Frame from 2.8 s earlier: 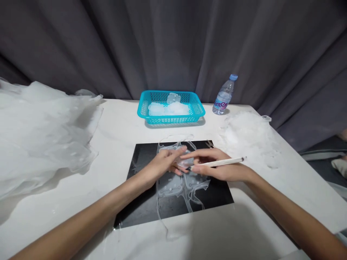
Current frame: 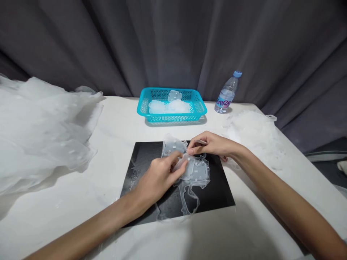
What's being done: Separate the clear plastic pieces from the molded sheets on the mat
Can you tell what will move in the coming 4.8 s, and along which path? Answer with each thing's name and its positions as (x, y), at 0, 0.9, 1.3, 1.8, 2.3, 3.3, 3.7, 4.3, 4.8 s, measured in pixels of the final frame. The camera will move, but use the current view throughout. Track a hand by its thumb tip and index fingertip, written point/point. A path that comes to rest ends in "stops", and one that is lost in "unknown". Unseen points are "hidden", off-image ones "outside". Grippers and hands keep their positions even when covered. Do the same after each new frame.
white craft knife: (201, 143) (200, 151) (204, 138) (184, 156) stops
pink thread snips: (224, 158) (224, 158) (224, 158) (224, 158) (218, 152) (181, 143) (184, 142) (191, 139) (195, 138)
clear square plastic piece: (185, 168) (186, 168) (184, 172) (178, 168) (174, 167) (168, 162) (164, 159) (171, 162) (176, 163)
left hand: (187, 164)/(180, 167) (188, 163)/(187, 167) (185, 162)/(183, 165) (184, 161)/(190, 156) (185, 168)/(183, 161) (177, 159)/(175, 165) (178, 161)/(168, 161) (180, 168)/(179, 166) (180, 160)/(187, 149)
right hand: (187, 154)/(190, 157) (187, 157)/(189, 158) (207, 138)/(203, 136) (200, 144)/(203, 145) (216, 149)/(219, 150) (179, 151)/(185, 154) (181, 152)/(186, 158) (186, 149)/(187, 156) (187, 146)/(189, 156)

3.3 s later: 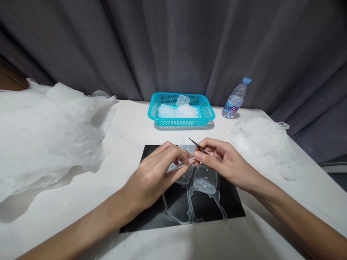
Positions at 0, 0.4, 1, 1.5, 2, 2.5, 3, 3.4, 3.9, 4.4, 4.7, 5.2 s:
pink thread snips: (202, 149) (205, 148) (211, 144) (216, 144) (218, 146) (212, 151) (215, 151) (209, 141) (204, 152) stops
clear square plastic piece: (181, 166) (177, 163) (183, 166) (189, 167) (197, 169) (187, 169) (187, 172) (181, 164) (179, 166) stops
left hand: (188, 163)/(187, 169) (190, 165)/(181, 164) (192, 173)/(192, 171) (193, 165)/(200, 154) (196, 168)/(199, 157) (185, 160)/(193, 159) (191, 165)/(194, 161) (184, 154)/(189, 157) (182, 163)/(193, 162) stops
right hand: (192, 155)/(197, 159) (195, 157)/(198, 163) (199, 154)/(200, 160) (200, 150)/(202, 160) (201, 153)/(200, 160) (196, 160)/(197, 162) (199, 159)/(198, 164) (204, 149)/(198, 153) (205, 157)/(191, 148) stops

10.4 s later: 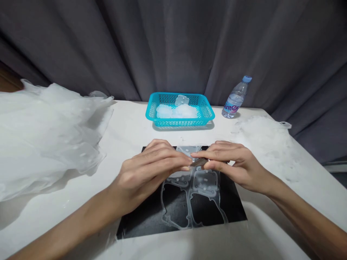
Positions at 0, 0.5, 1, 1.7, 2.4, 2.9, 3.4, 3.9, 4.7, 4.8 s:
pink thread snips: (203, 162) (204, 161) (208, 154) (211, 154) (213, 154) (212, 148) (206, 157) (204, 161) stops
clear square plastic piece: (179, 173) (179, 172) (180, 173) (189, 172) (190, 173) (191, 174) (179, 169) (174, 170) stops
left hand: (178, 171)/(194, 168) (178, 170)/(193, 169) (183, 170)/(197, 168) (187, 161)/(191, 160) (196, 165)/(192, 162) (194, 163)/(189, 164) (185, 165)/(192, 162) (186, 167)/(192, 165) stops
right hand: (205, 167)/(191, 155) (206, 167)/(192, 156) (209, 158)/(196, 149) (195, 168)/(196, 159) (197, 163)/(201, 162) (202, 155)/(199, 158) (205, 160)/(193, 153) (205, 165)/(193, 156) (202, 165)/(191, 159) (203, 165)/(191, 159)

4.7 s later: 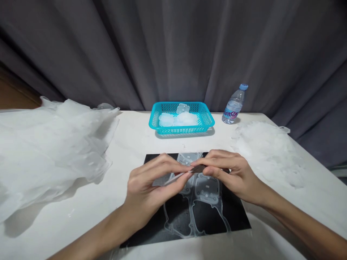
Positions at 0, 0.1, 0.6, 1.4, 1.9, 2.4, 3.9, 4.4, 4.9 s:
pink thread snips: (202, 168) (202, 168) (202, 168) (205, 165) (204, 166) (204, 167) (216, 142) (215, 142) (220, 146)
clear square plastic piece: (176, 177) (176, 177) (176, 177) (179, 177) (177, 177) (177, 177) (184, 176) (180, 124) hidden
left hand: (188, 173)/(193, 174) (188, 173)/(194, 174) (186, 175)/(193, 172) (188, 173)/(195, 170) (188, 174)/(195, 171) (187, 174)/(192, 172) (189, 172)/(196, 165) (176, 114)/(170, 118) (191, 176)/(194, 164)
right hand: (203, 171)/(192, 166) (203, 171)/(192, 166) (204, 170)/(192, 165) (206, 168)/(195, 164) (206, 170)/(194, 164) (205, 171)/(193, 166) (215, 141)/(211, 141) (213, 144)/(212, 143) (222, 178)/(220, 167)

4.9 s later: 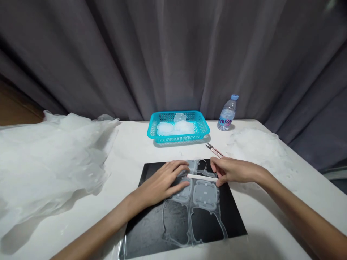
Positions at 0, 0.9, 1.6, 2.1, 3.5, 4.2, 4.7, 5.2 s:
white craft knife: (202, 178) (196, 190) (173, 201) (169, 206) (176, 198) (180, 199) (186, 195) (187, 193)
left hand: (189, 184)/(192, 172) (177, 199)/(183, 181) (180, 202)/(179, 179) (181, 201)/(178, 180) (181, 199)/(180, 179) (181, 200)/(181, 178) stops
right hand: (219, 185)/(217, 174) (188, 186)/(187, 189) (182, 193)/(180, 195) (181, 196)/(177, 196) (184, 193)/(181, 194) (187, 192)/(185, 193) (187, 190)/(185, 191) (191, 189)/(188, 191)

